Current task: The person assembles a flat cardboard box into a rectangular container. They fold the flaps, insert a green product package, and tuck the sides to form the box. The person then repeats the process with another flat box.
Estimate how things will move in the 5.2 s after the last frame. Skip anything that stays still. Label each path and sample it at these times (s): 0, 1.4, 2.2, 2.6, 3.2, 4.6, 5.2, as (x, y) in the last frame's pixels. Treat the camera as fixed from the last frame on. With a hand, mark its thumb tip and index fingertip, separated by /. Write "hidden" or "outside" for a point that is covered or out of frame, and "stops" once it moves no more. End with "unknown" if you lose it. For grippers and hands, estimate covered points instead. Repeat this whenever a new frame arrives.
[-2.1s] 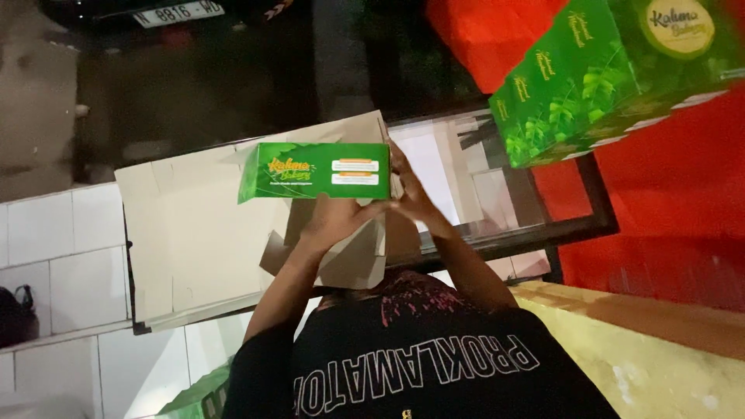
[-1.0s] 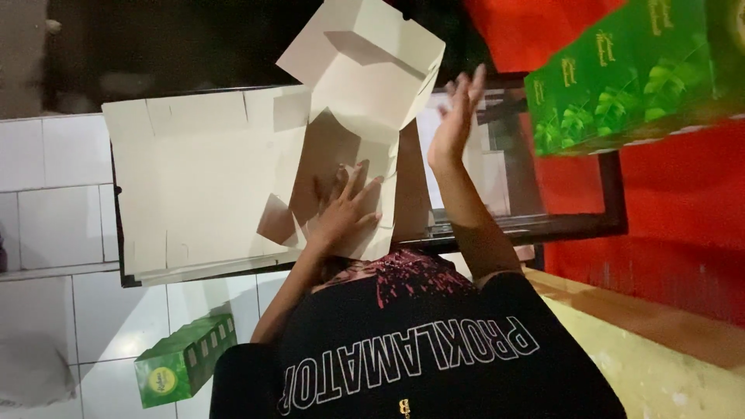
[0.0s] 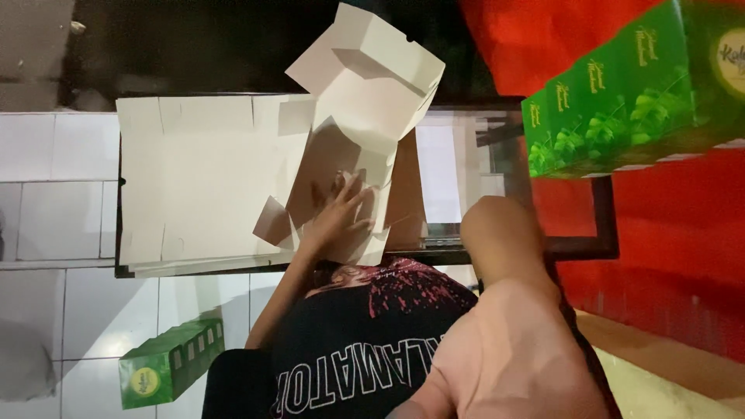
green and white folding cardboard box: (359, 134) (355, 134) (358, 122) stops
left hand: (373, 224)/(375, 189) (372, 257)/(376, 238) (372, 202)/(369, 201) (375, 227)/(375, 195) (374, 214)/(378, 192) (371, 216)/(378, 194) (382, 224)/(386, 196)
right hand: (436, 383)/(440, 417) (396, 216)/(395, 222) (385, 210)/(384, 213) (388, 204)/(383, 208) (394, 199)/(392, 205) stops

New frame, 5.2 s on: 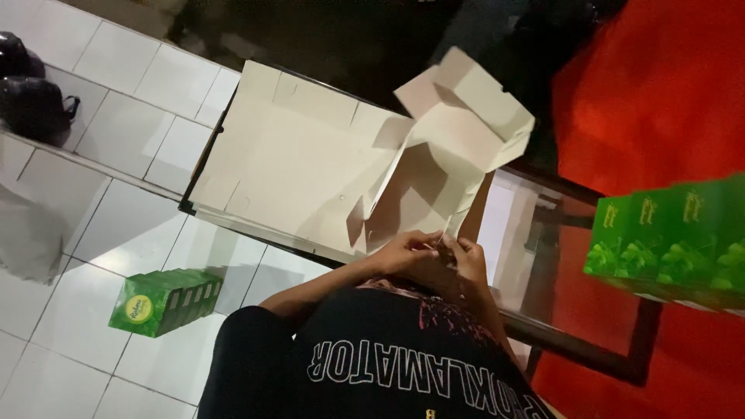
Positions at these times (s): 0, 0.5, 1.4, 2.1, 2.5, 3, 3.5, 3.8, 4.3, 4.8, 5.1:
green and white folding cardboard box: (440, 157) (429, 165) (430, 163) (416, 159) (404, 158) (386, 169) (396, 188) (408, 183) (421, 179) (416, 181) (415, 183)
left hand: (434, 258)/(445, 234) (437, 245)/(445, 240) (447, 258)/(448, 238) (438, 252)/(452, 218) (419, 257)/(425, 239) (387, 273)/(376, 273) (440, 198)/(446, 211) (457, 208)/(460, 201) (419, 191)/(421, 189) (444, 219)/(448, 206) (444, 222)/(448, 209)
right hand: (449, 238)/(442, 245) (464, 238)/(459, 245) (458, 243)/(454, 250) (454, 242)/(456, 220) (439, 238)/(446, 218) (454, 229)/(456, 210) (466, 222)/(477, 196) (478, 216)/(490, 193) (494, 208)/(495, 196) (460, 213)/(466, 214) (450, 214)/(459, 221)

